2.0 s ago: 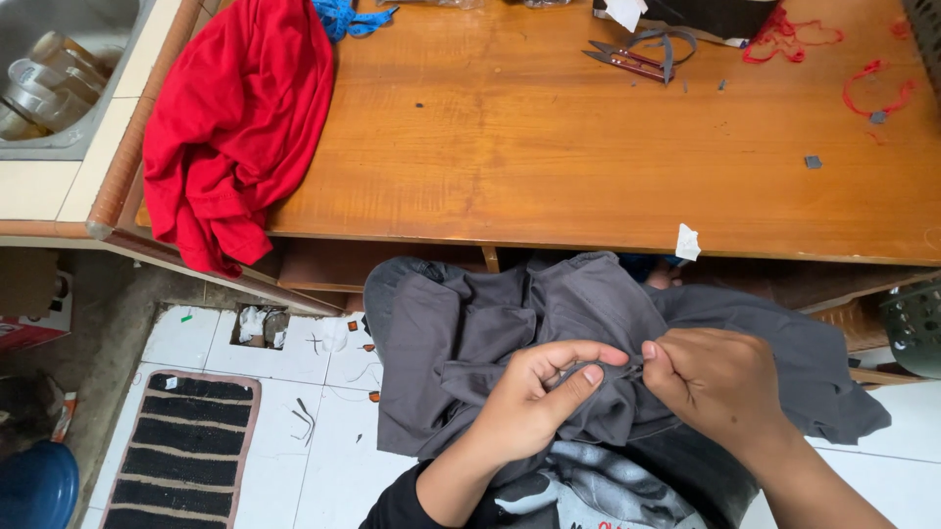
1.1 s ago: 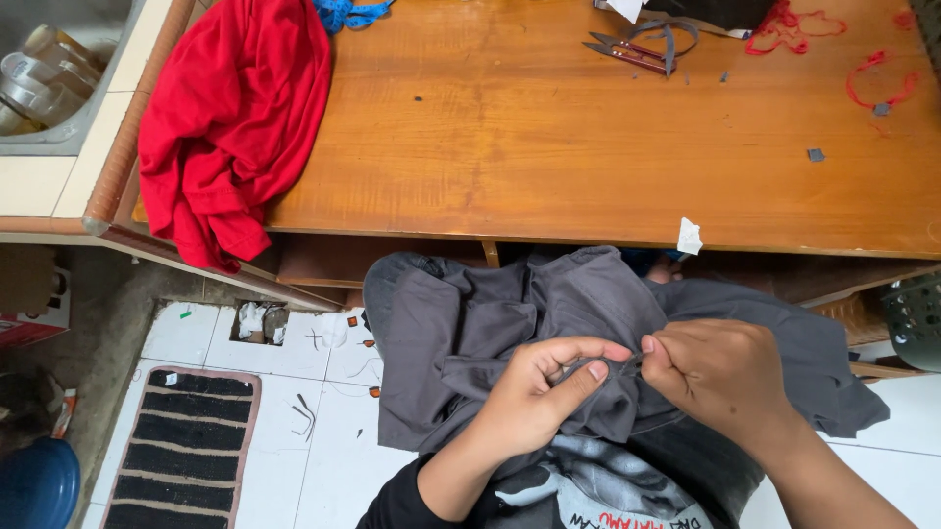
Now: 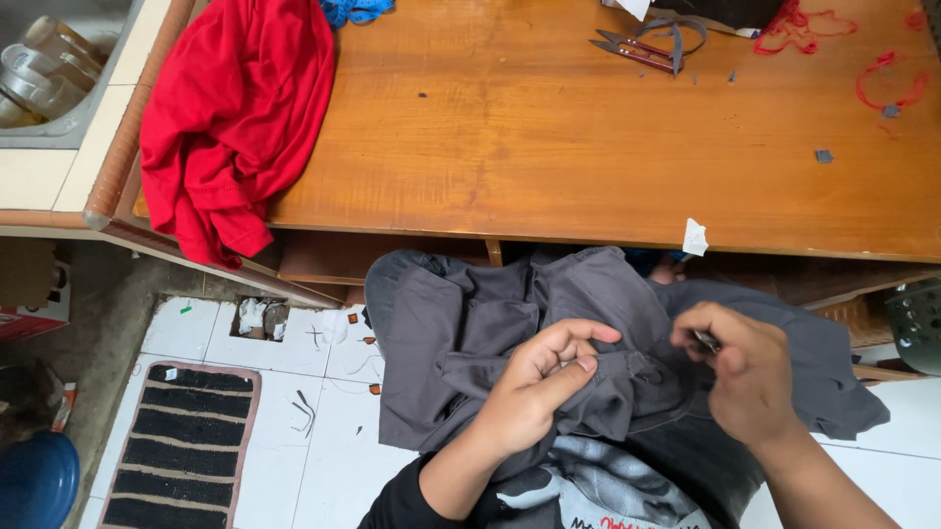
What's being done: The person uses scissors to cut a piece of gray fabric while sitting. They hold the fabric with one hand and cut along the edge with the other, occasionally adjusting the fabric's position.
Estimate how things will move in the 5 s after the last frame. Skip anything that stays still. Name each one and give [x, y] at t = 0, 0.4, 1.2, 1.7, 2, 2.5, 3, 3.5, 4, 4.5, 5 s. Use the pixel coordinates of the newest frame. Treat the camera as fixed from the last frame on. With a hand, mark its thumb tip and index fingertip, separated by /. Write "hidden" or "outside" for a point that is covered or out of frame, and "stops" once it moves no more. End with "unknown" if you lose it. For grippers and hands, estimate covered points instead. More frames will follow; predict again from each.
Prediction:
gray fabric garment: [595, 345] [596, 346] [598, 342] [601, 343] [604, 344] stops
black thread snips: [706, 342] [741, 324] [708, 357] [679, 383] [728, 370] [667, 370] [653, 327] [702, 334] [653, 390] [648, 387] [640, 383]
left hand: [592, 361]/[616, 337] [598, 380]/[609, 336] [613, 374]/[616, 377] [616, 369]/[624, 370] [611, 375]/[622, 368] [615, 387]/[625, 379] [618, 410]/[619, 401] [616, 389]/[626, 384] [618, 379]/[626, 406] [617, 382]/[623, 405] [625, 388]/[640, 394]
right hand: [734, 353]/[677, 349] [697, 308]/[696, 316] [667, 342]/[651, 355] [634, 367]/[628, 360] [684, 362]/[697, 343] [642, 369]/[628, 355] [617, 337]/[623, 327] [729, 337]/[669, 325] [687, 362]/[698, 402] [678, 371]/[683, 399] [669, 360]/[688, 409]

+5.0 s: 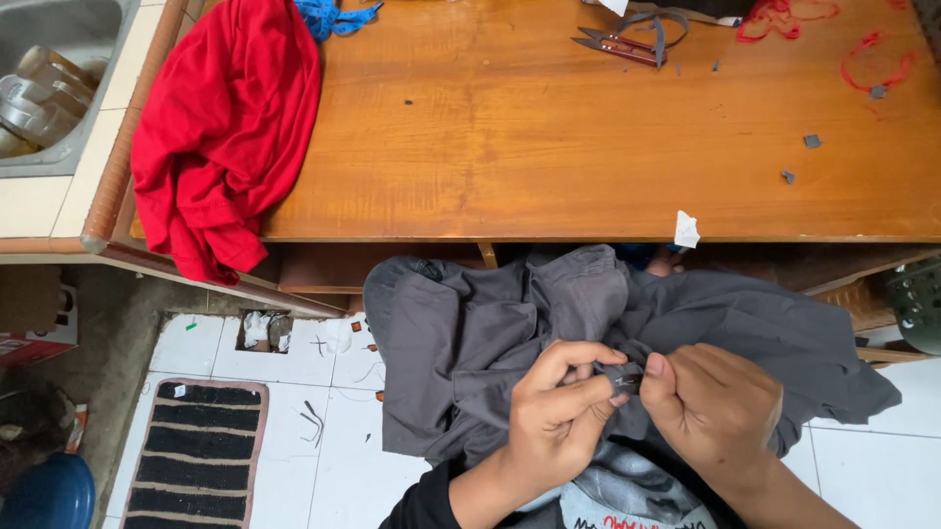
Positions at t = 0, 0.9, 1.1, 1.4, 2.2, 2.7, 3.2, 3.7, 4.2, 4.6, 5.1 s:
black thread snips: [632, 381] [694, 351] [682, 362] [730, 332] [804, 296] [756, 302] [755, 299] [754, 298] [684, 395] [805, 367] [691, 388]
left hand: [616, 387]/[632, 392] [590, 378]/[601, 378] [603, 378]/[587, 371] [589, 353]/[574, 351] [495, 335]/[518, 324] [492, 283]/[507, 278] [544, 299]/[511, 271] [547, 302]/[523, 306] [556, 304]/[529, 321] [541, 297]/[515, 320] [548, 303]/[522, 317]
right hand: [660, 356]/[683, 404] [698, 332]/[683, 343] [626, 362]/[677, 362] [657, 339]/[712, 349] [729, 300]/[778, 312] [668, 342]/[730, 303] [673, 323]/[732, 309] [698, 299]/[736, 312] [628, 341]/[671, 397] [727, 322]/[768, 375] [665, 328]/[687, 372]

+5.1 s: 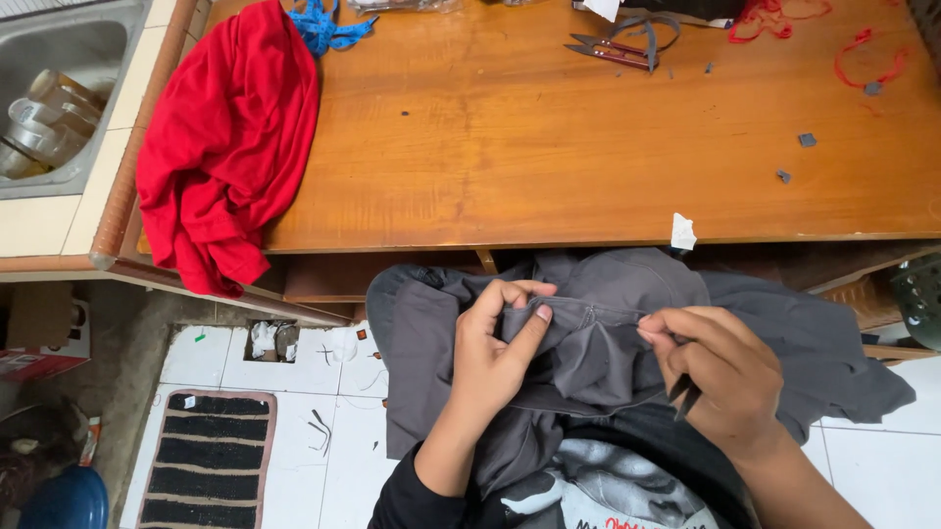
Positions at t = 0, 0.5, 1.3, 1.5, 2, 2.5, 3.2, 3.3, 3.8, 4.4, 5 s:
black thread snips: [685, 391] [677, 366] [668, 340] [656, 332] [652, 332] [656, 335] [652, 344] [652, 344] [654, 348] [736, 310] [721, 324]
left hand: [543, 309]/[517, 323] [618, 369]/[611, 342] [607, 344]/[611, 343] [608, 345]/[615, 343] [613, 348]/[618, 339] [615, 347]/[620, 342] [623, 365]/[620, 340] [623, 365]/[622, 341] [622, 365]/[622, 341] [614, 359]/[616, 337] [606, 355]/[607, 335]
right hand: [658, 332]/[681, 375] [661, 305]/[678, 353] [692, 328]/[681, 346] [677, 319]/[676, 349] [678, 305]/[672, 360] [684, 315]/[691, 363] [682, 317]/[689, 356] [682, 316]/[695, 361] [682, 317]/[694, 362] [687, 303]/[687, 308] [685, 305]/[665, 306]

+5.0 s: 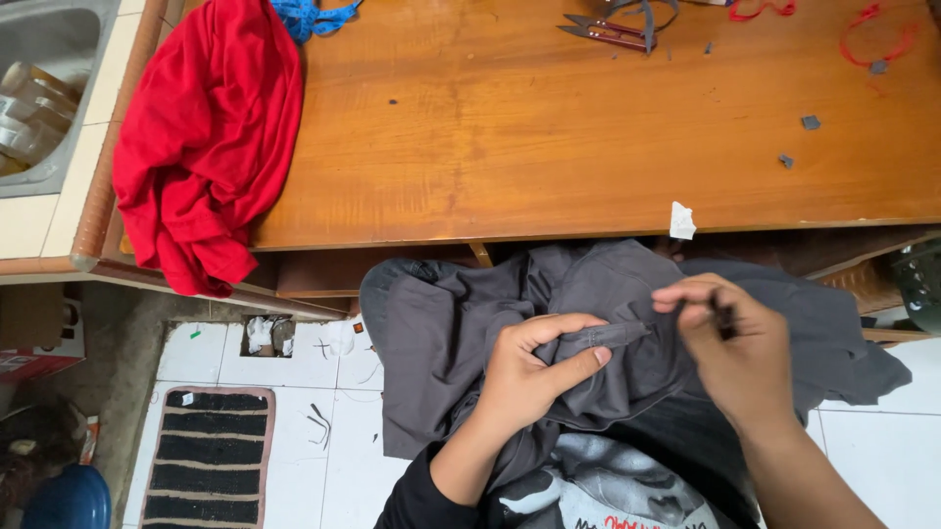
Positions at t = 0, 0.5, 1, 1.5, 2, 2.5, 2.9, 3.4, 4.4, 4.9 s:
gray fabric garment: [603, 345] [602, 346] [602, 350] [602, 350] [598, 348] [598, 347] [594, 349] [580, 307] [554, 234] [552, 243]
black thread snips: [722, 317] [714, 354] [709, 338] [665, 339] [685, 340] [686, 343] [698, 313] [639, 193] [615, 180] [611, 176]
left hand: [604, 352]/[605, 332] [601, 346]/[600, 329] [601, 346]/[600, 330] [604, 347]/[601, 327] [602, 347]/[599, 327] [603, 347]/[600, 328] [568, 292]/[562, 280] [549, 195]/[553, 195] [552, 161]/[532, 189] [552, 168]/[554, 186]
right hand: [684, 299]/[664, 300] [675, 329]/[676, 351] [718, 347]/[699, 314] [642, 346]/[652, 322] [641, 340]/[646, 327] [637, 345]/[647, 338] [681, 319]/[674, 297] [591, 207]/[597, 170] [565, 185]/[567, 174] [575, 177]/[582, 188]

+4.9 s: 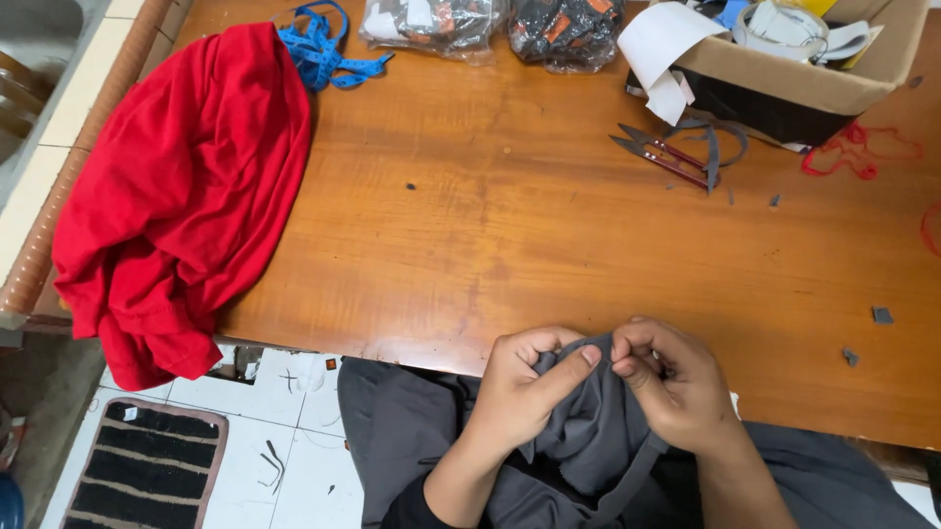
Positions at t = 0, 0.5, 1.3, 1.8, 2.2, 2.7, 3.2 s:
black thread snips: [660, 366] [667, 385] [709, 370] [680, 382] [648, 360] [654, 369] [653, 369]
left hand: [595, 350]/[593, 368] [606, 375]/[599, 361] [593, 368]/[590, 363] [595, 365]/[593, 363] [583, 354]/[586, 341] stops
right hand: [617, 358]/[622, 364] [613, 354]/[610, 349] [667, 354]/[665, 354] [623, 354]/[626, 366] [645, 372]/[637, 332] [613, 363]/[628, 345] [611, 359]/[624, 346]

